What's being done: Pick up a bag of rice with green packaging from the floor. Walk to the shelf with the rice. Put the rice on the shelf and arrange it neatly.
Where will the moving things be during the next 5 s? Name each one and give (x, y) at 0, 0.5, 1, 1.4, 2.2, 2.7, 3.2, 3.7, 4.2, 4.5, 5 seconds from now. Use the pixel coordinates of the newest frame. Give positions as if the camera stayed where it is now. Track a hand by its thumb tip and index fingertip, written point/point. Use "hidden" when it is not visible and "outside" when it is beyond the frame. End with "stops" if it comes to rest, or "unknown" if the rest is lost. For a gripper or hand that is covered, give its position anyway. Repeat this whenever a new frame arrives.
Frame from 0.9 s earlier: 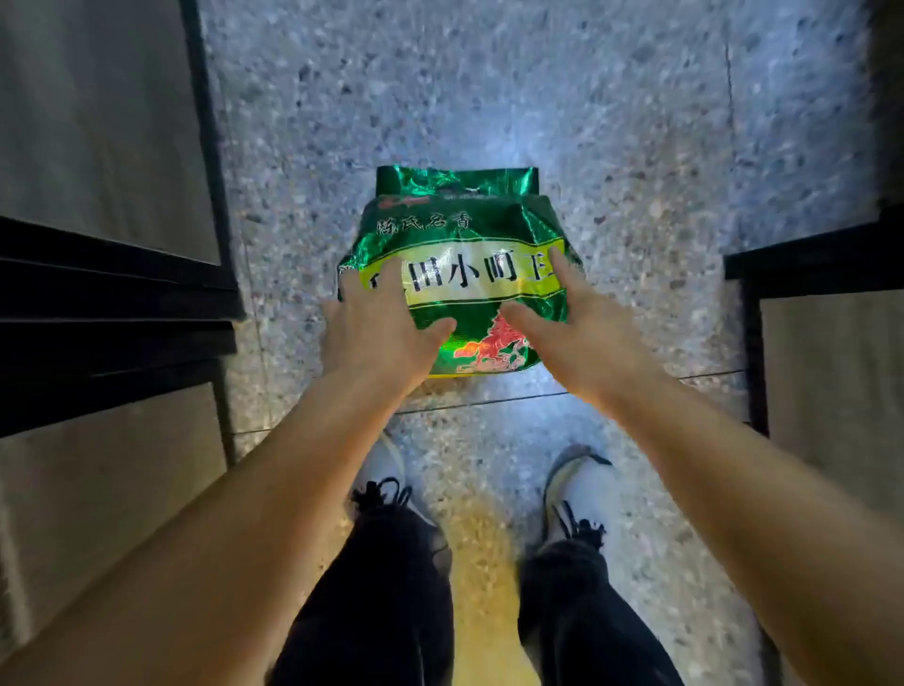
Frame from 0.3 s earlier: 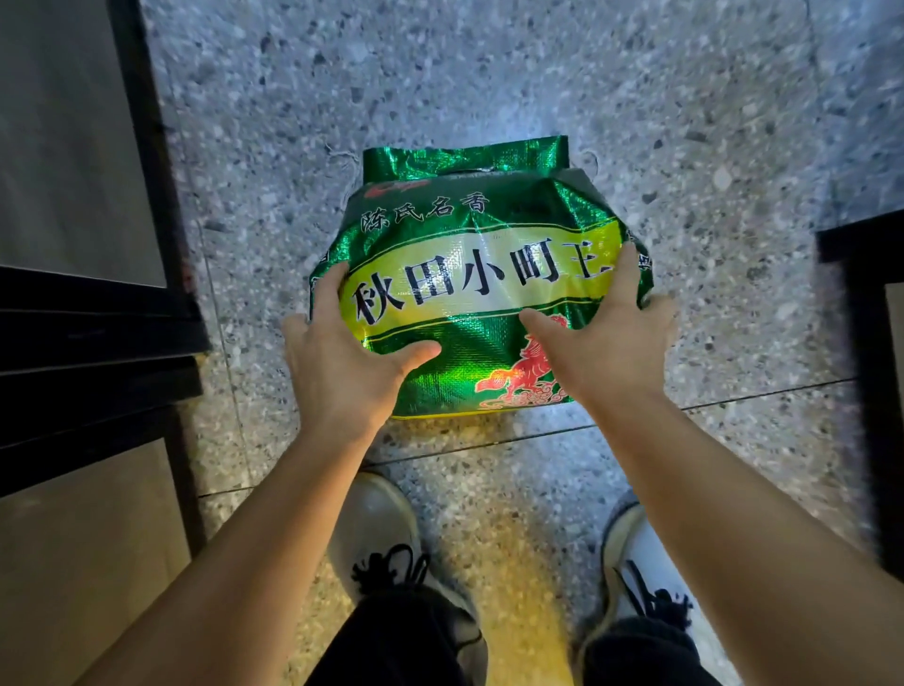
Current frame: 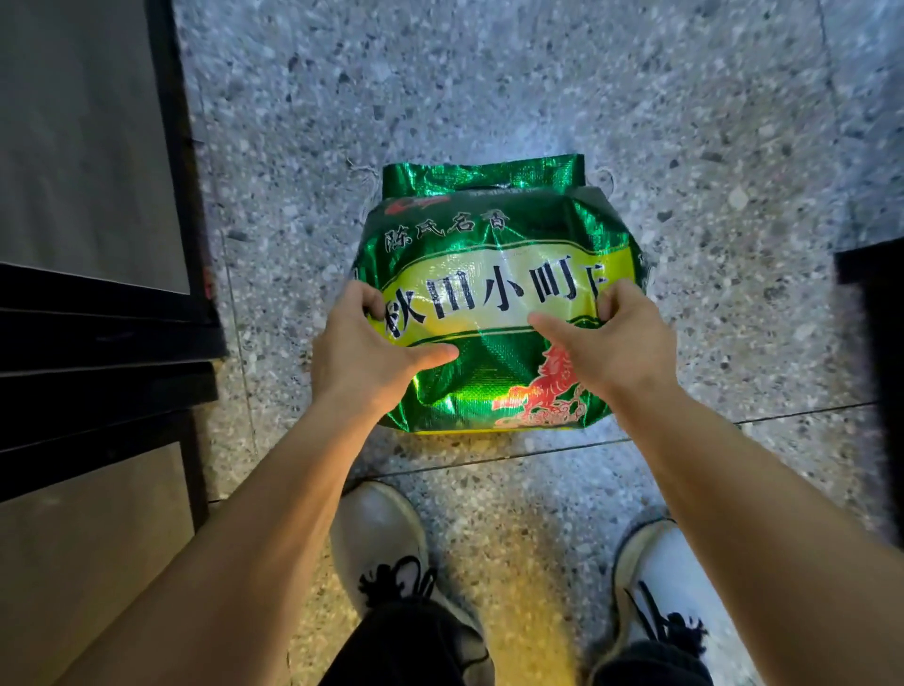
green bag of rice: (494, 297) (524, 366) hidden hidden hidden hidden hidden hidden hidden hidden hidden
left hand: (460, 345)/(386, 317) (440, 320)/(244, 328) unknown
right hand: (532, 307)/(601, 321) (583, 299)/(674, 285) unknown

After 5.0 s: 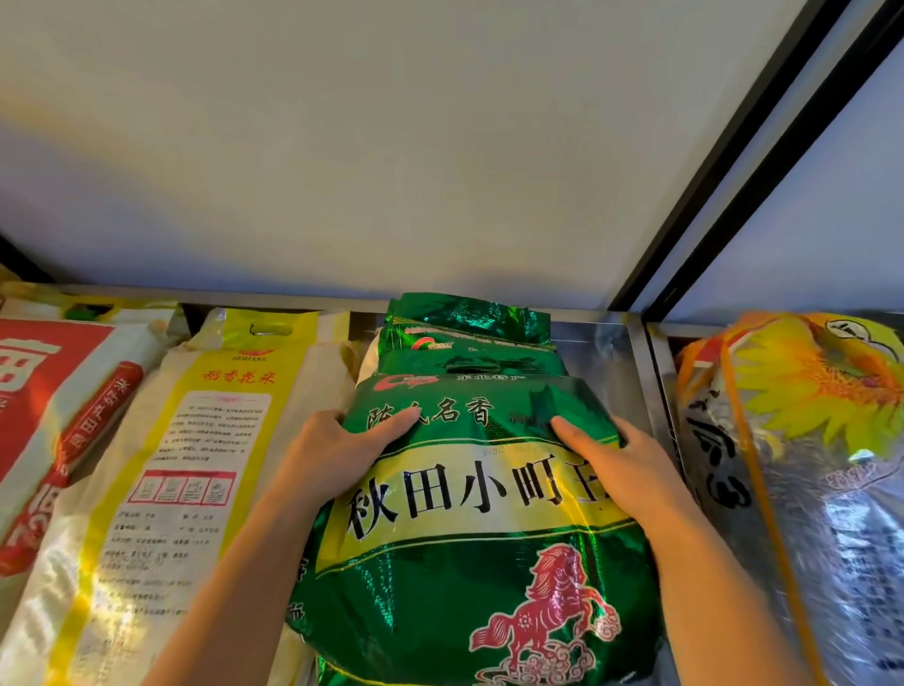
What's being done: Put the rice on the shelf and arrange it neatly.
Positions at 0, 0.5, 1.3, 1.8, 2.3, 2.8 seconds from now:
green bag of rice: (476, 523) (478, 477) (475, 491) (470, 510) (472, 523) (471, 535)
left hand: (421, 408)/(381, 442) (428, 374)/(365, 347) (364, 514)/(382, 512) (402, 522)/(390, 524) (397, 531)/(326, 526) (444, 557)/(403, 490)
right hand: (555, 415)/(569, 413) (548, 380)/(587, 352) (621, 529)/(583, 511) (566, 534)/(562, 566) (560, 554)/(574, 578) (518, 599)/(549, 538)

